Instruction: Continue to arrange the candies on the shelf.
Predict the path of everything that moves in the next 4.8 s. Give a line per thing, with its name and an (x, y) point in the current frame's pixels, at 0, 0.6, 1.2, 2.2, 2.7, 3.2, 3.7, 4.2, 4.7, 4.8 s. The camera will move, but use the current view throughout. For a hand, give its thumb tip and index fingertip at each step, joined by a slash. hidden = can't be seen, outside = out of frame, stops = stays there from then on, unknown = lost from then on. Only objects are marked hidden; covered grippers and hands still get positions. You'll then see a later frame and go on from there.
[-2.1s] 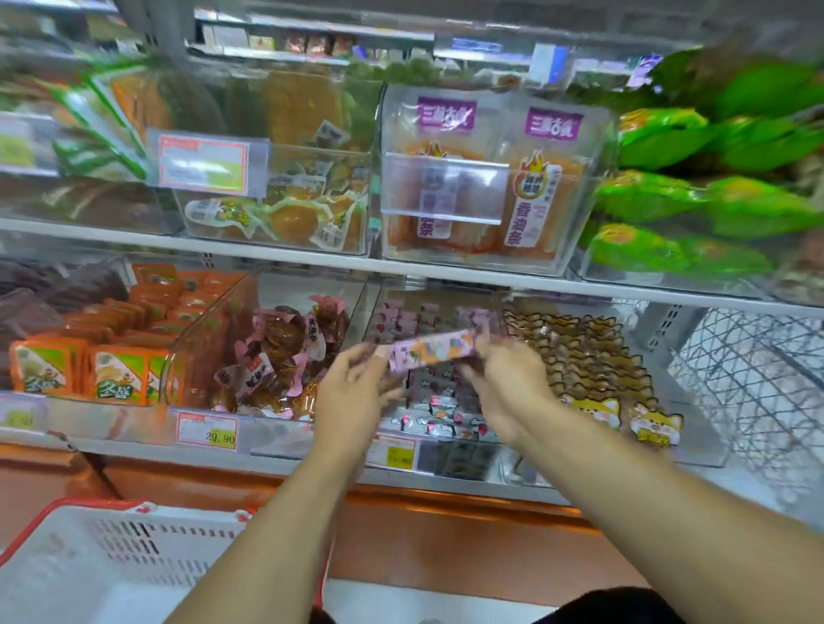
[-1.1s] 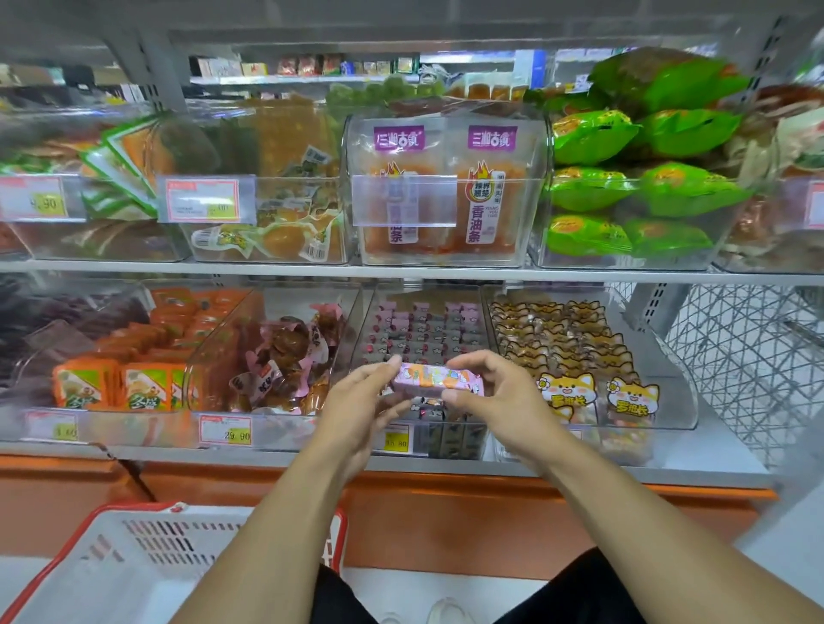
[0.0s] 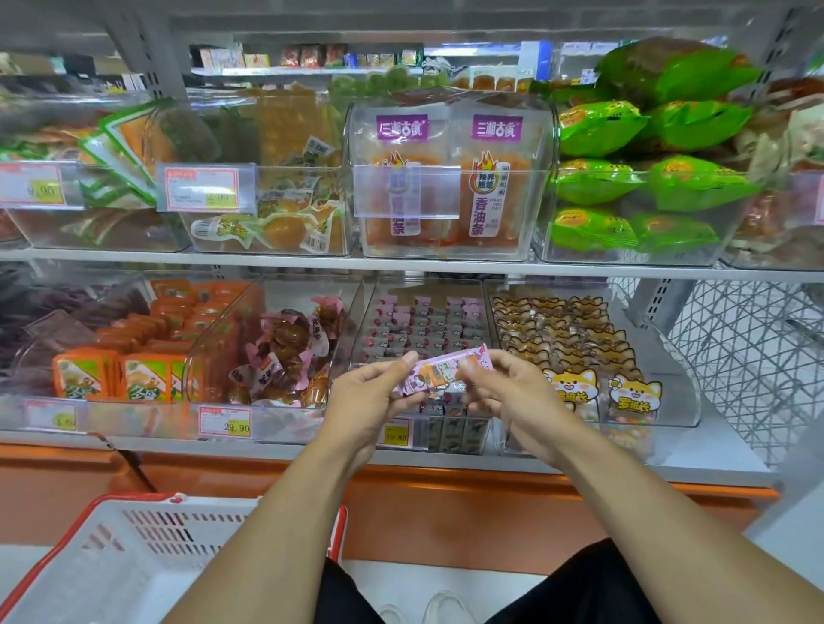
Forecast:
pink wrapped candy bar: (444, 371) (456, 303) (438, 293) (450, 286) (414, 356) (421, 365) (433, 359) (440, 362) (445, 360) (447, 358)
left hand: (417, 356)/(419, 369) (414, 356)/(412, 355) (431, 368)/(430, 362) (419, 356)/(412, 340) (373, 352)/(375, 349) (386, 352)/(381, 363) (403, 355)/(404, 343) (402, 344)/(412, 363) (414, 350)/(414, 363) (412, 345)/(415, 366)
right hand: (462, 358)/(458, 364) (466, 304)/(474, 298) (448, 287)/(445, 287) (468, 281)/(458, 293) (457, 363)/(452, 358) (434, 379)/(441, 353) (454, 353)/(456, 342) (447, 365)/(456, 332) (461, 342)/(454, 352) (457, 353)/(454, 347)

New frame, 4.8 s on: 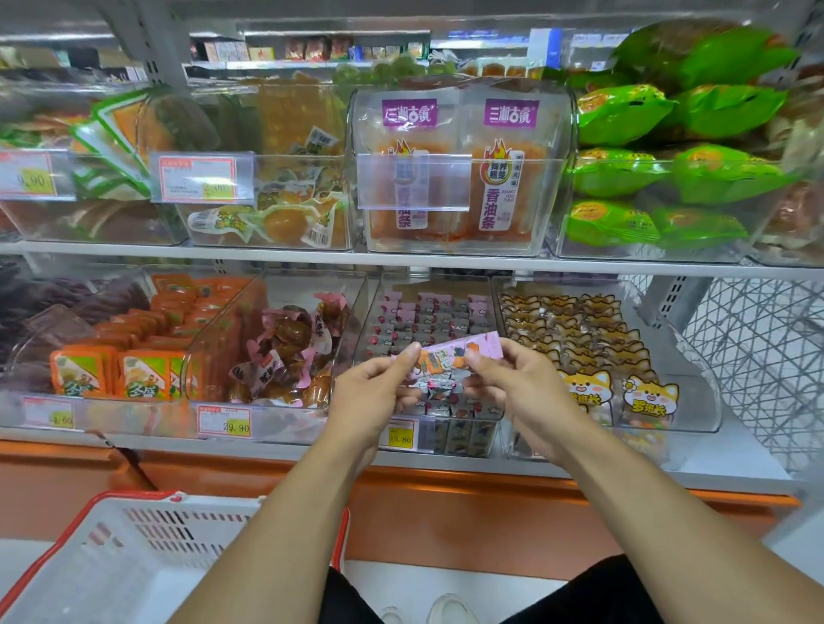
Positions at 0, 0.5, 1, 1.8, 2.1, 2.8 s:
pink wrapped candy bar: (455, 358) (478, 287) (459, 283) (448, 282) (457, 284) (461, 284)
left hand: (418, 345)/(420, 366) (456, 356)/(447, 339) (462, 359)/(452, 343) (458, 358)/(443, 344) (459, 358)/(445, 344) (482, 355)/(461, 344)
right hand: (465, 353)/(462, 346) (485, 294)/(483, 284) (455, 293)/(465, 290) (447, 275)/(451, 283) (455, 276)/(459, 295) (462, 280)/(464, 287)

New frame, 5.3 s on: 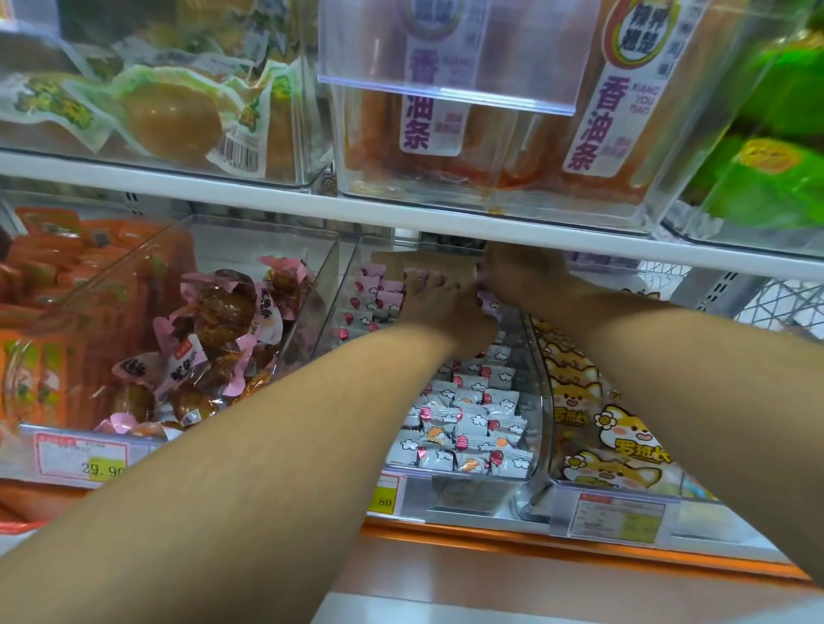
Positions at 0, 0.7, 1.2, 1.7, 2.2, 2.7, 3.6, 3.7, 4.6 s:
pink wrapped candy bar: (482, 274) (455, 321) (447, 392) (442, 401) (466, 403) (474, 403) (509, 258) (501, 262) hidden
left hand: (489, 310)/(483, 278) (385, 307)/(389, 303) (388, 392)/(372, 385) (373, 396)/(360, 385) (404, 386)/(411, 406) (434, 428)/(423, 393) (482, 411)/(451, 367) stops
right hand: (484, 256)/(488, 269) (518, 343)/(503, 337) (524, 388)/(523, 378) (479, 413)/(492, 376) (482, 438)/(491, 358) (517, 384)/(484, 405) (509, 263)/(510, 270) (502, 270)/(506, 272) (498, 304)/(496, 319)

